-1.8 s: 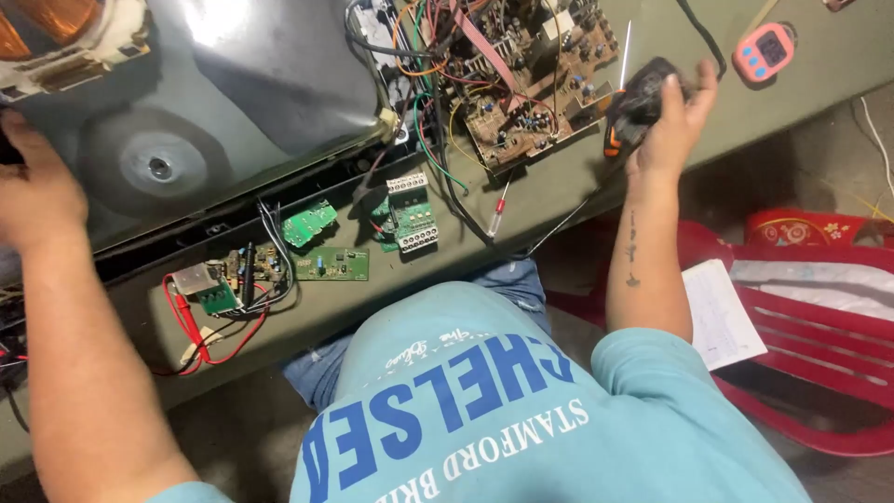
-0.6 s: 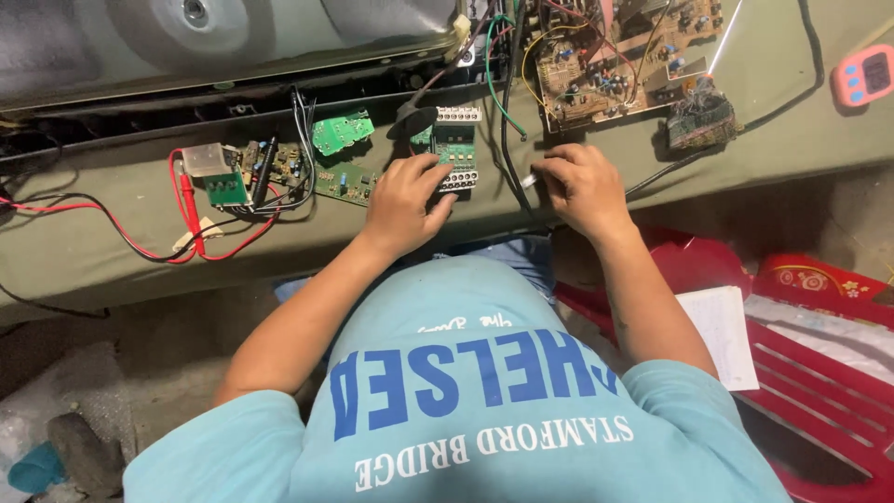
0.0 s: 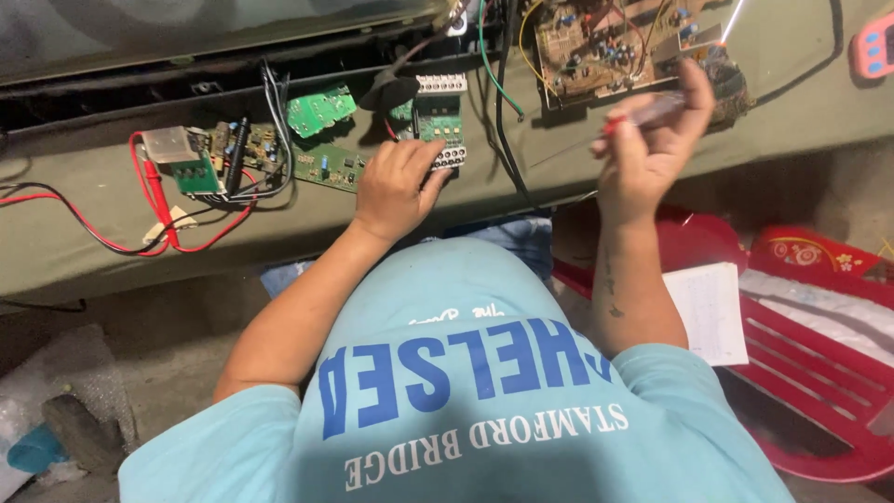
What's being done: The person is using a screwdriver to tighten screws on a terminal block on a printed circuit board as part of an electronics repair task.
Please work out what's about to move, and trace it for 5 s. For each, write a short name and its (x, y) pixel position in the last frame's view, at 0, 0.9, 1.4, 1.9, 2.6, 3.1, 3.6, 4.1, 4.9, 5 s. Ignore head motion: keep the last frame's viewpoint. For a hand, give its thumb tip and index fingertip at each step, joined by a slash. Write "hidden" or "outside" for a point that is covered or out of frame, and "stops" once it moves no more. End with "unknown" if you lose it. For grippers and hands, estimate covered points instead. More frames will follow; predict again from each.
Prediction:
small screwdriver with clear and red handle: (624, 122) (513, 128) (507, 126) (502, 129) (486, 141) (489, 152) hidden hidden (504, 147) (514, 140)
left hand: (448, 166)/(440, 144) (447, 168)/(441, 144) (446, 169)/(440, 146) (445, 169)/(439, 146) (443, 169)/(439, 146) (456, 173)/(454, 150) (466, 157)/(459, 155) (461, 159)/(453, 160) (466, 157)/(468, 147) (466, 156)/(468, 146)
right hand: (626, 113)/(681, 72) (517, 132)/(548, 91) (510, 130)/(539, 90) (504, 130)/(530, 90) (477, 142)/(480, 117) (484, 144)/(487, 127) (483, 107)/(468, 145) (451, 107)/(440, 144) (525, 114)/(487, 103) (534, 111)/(503, 111)

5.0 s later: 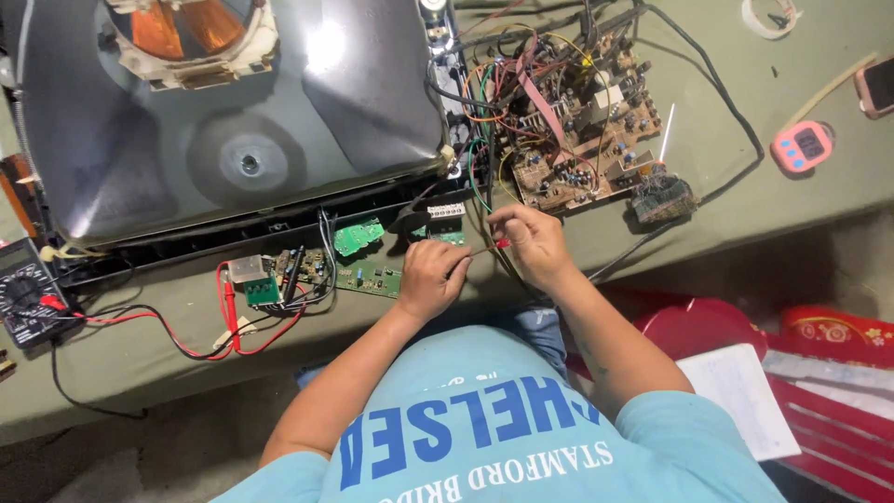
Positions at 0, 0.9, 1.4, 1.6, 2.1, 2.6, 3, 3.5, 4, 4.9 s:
small dark dusty circuit board: (662, 198) (662, 198) (659, 195) (657, 195) (735, 156) (685, 167) (680, 176) stops
small screwdriver with clear and red handle: (500, 243) (496, 195) (480, 172) (480, 172) (480, 172) (480, 172) (480, 172) (480, 172) hidden hidden
orange and black screwdriver: (661, 165) (661, 165) (661, 165) (661, 165) (661, 165) (661, 165) (683, 172) (788, 198) (592, 190) (507, 210)
right hand: (511, 221)/(490, 224) (507, 219)/(499, 206) (619, 212)/(670, 180) (637, 208)/(656, 191) (790, 140)/(821, 131) (642, 200)/(673, 181) (677, 183)/(700, 170) (821, 186)/(826, 174) (663, 177)/(612, 158) (536, 185)/(520, 182)

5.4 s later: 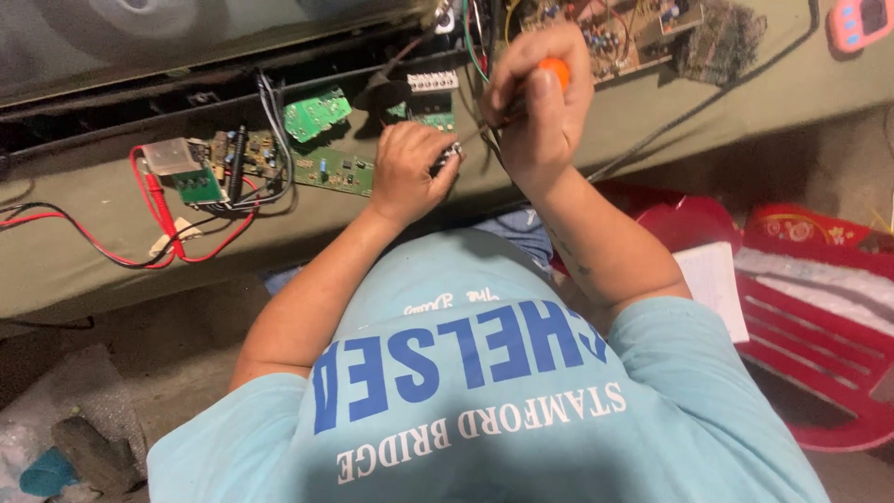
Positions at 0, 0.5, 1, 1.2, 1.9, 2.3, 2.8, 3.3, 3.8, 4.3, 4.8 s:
orange and black screwdriver: (534, 89) (405, 236) (324, 278) (341, 274) (268, 377) (367, 264) (296, 335) (422, 202) (428, 216) (459, 205) (529, 155)
left hand: (457, 154)/(453, 143) (467, 154)/(468, 143) (475, 150)/(473, 136) (477, 148)/(475, 134) (479, 146)/(479, 130) (477, 147)/(478, 129) (474, 150)/(475, 132) (470, 147)/(469, 135) (471, 148)/(470, 137) (470, 151)/(467, 138) (470, 157)/(465, 135)
right hand: (541, 73)/(523, 72) (567, 124)/(541, 128) (544, 66)/(513, 92) (550, 78)/(518, 106) (513, 131)/(505, 142) (586, 68)/(557, 81) (541, 111)/(516, 92) (582, 51)/(532, 84) (583, 80)/(553, 79) (618, 101)/(541, 103) (632, 91)/(563, 100)

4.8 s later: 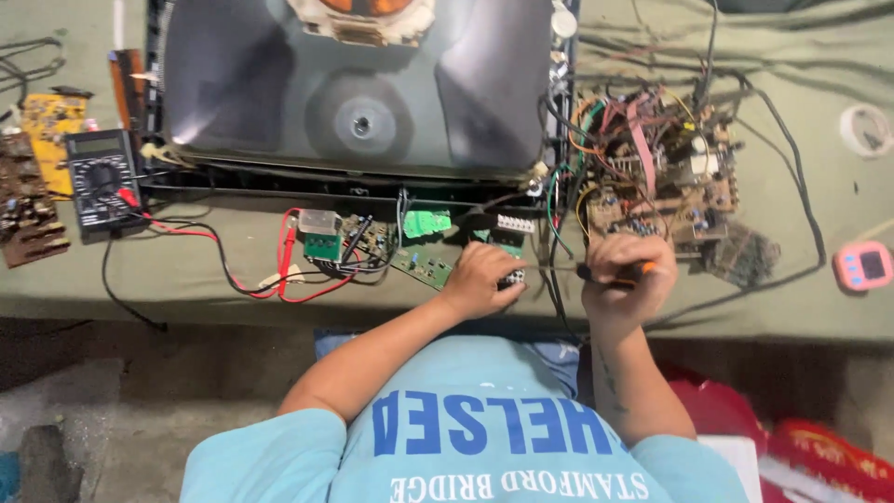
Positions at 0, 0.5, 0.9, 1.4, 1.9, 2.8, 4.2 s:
orange and black screwdriver: (615, 274) (597, 278) (597, 280) (596, 283) (624, 282) (537, 286) (612, 265)
right hand: (667, 268)/(615, 262) (628, 274)/(582, 271) (637, 273)/(592, 272) (629, 275)/(594, 271) (633, 279)/(603, 272) (521, 284)/(522, 271) (607, 246)/(605, 243)

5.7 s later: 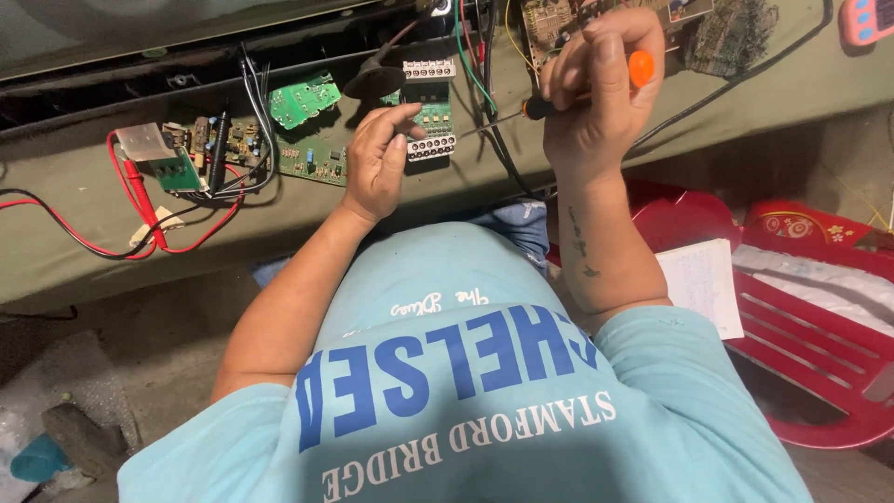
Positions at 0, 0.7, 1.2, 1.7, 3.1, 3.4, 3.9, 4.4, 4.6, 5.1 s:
orange and black screwdriver: (587, 87) (560, 92) (555, 93) (508, 158) (523, 119) (472, 175) (512, 165) (544, 148) (540, 148) (487, 209)
left hand: (401, 139)/(418, 109) (441, 148)/(437, 133) (441, 148)/(437, 133) (441, 148)/(438, 134) (442, 146)/(439, 133) (442, 147)/(440, 133) (444, 148)/(443, 133) (445, 147)/(443, 133) (445, 148)/(441, 134) (451, 144)/(456, 133)
right hand: (605, 41)/(593, 42) (569, 49)/(556, 48) (563, 47)/(552, 48) (521, 164)/(463, 148) (544, 105)/(494, 105) (430, 208)/(423, 172) (486, 192)/(461, 175) (525, 163)/(497, 172) (537, 135)/(499, 152) (455, 220)/(446, 209)

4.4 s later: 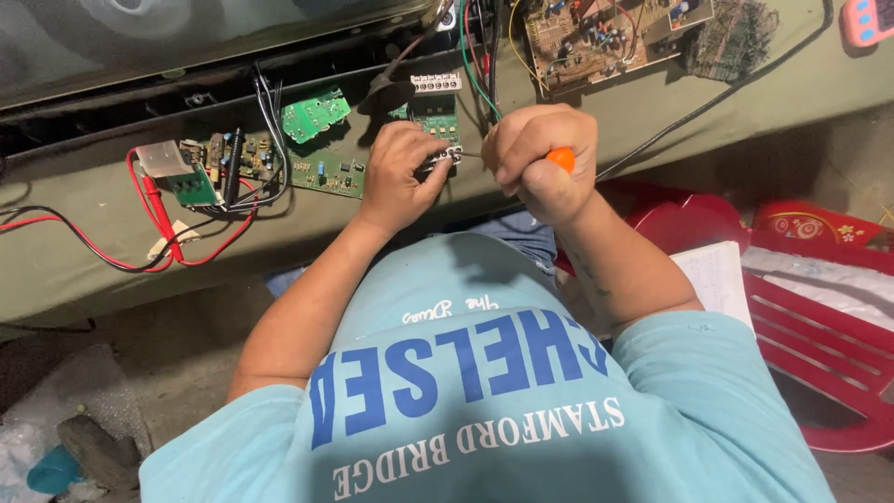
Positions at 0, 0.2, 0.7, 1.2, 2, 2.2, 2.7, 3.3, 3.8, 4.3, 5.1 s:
orange and black screwdriver: (545, 159) (541, 159) (491, 220) (530, 194) (515, 173) (510, 172) (517, 140) (522, 131) (492, 137) (500, 165) (522, 134)
left hand: (449, 158)/(446, 145) (449, 159)/(445, 145) (455, 155)/(459, 144) (456, 155)/(463, 142) (456, 156)/(462, 143) (458, 154)/(463, 141) (463, 153)/(465, 142) (462, 146)/(462, 139) (459, 149)/(458, 144) (445, 153)/(435, 162) (456, 156)/(460, 140)
right hand: (526, 174)/(500, 183) (538, 147)/(501, 164) (460, 231)/(451, 220) (506, 201)/(482, 208) (482, 195)/(494, 203) (482, 205)/(498, 205) (508, 169)/(493, 170) (588, 119)/(559, 83) (527, 120)/(465, 133) (507, 178)/(462, 184) (559, 98)/(529, 99)

